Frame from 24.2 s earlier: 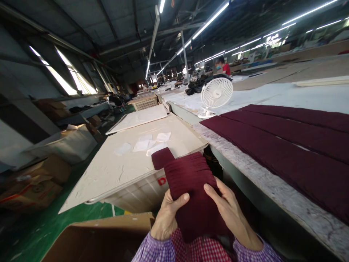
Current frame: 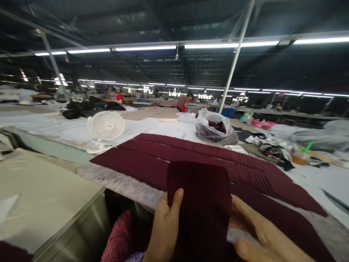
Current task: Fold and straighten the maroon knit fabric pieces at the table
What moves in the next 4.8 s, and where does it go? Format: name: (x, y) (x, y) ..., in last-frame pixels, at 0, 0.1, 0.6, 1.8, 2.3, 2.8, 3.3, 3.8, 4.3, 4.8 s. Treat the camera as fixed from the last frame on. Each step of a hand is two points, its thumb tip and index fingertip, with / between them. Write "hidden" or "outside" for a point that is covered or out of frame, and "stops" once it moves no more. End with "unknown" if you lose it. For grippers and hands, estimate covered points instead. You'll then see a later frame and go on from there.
stack of maroon knit fabric pieces: (198, 210) (209, 213) (224, 207) (247, 225) (240, 220) (243, 221) (245, 222) (243, 223) (242, 226) (240, 226)
left hand: (184, 189)/(189, 194) (192, 192)/(195, 195) (208, 190)/(209, 184) (208, 194)/(219, 195) (216, 222)/(208, 199) (218, 225)/(214, 202) outside/(238, 214) (231, 216)/(221, 194) (228, 215)/(219, 195) (230, 218)/(225, 197)

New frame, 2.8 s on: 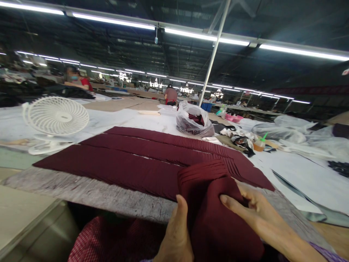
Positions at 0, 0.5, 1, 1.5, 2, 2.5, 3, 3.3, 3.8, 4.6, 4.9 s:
stack of maroon knit fabric pieces: (217, 213) (219, 214) (218, 214) (216, 217) (215, 218) (213, 219) (211, 218) (213, 218) (213, 219) (209, 217) (209, 216)
left hand: (194, 222)/(191, 196) (230, 257)/(213, 205) (206, 211)/(198, 187) (204, 209)/(197, 188) (206, 212)/(202, 190) (204, 209)/(200, 189) (201, 207)/(201, 192) (206, 210)/(206, 194) (204, 210)/(203, 190) (199, 205)/(199, 193) (199, 204)/(201, 195)
right hand: (218, 197)/(211, 188) (221, 196)/(215, 193) (221, 198)/(215, 195) (222, 196)/(220, 185) (221, 200)/(220, 196) (221, 197)/(218, 181) (221, 205)/(214, 194) (220, 204)/(209, 194) (222, 200)/(218, 184) (218, 210)/(207, 196) (218, 208)/(210, 201)

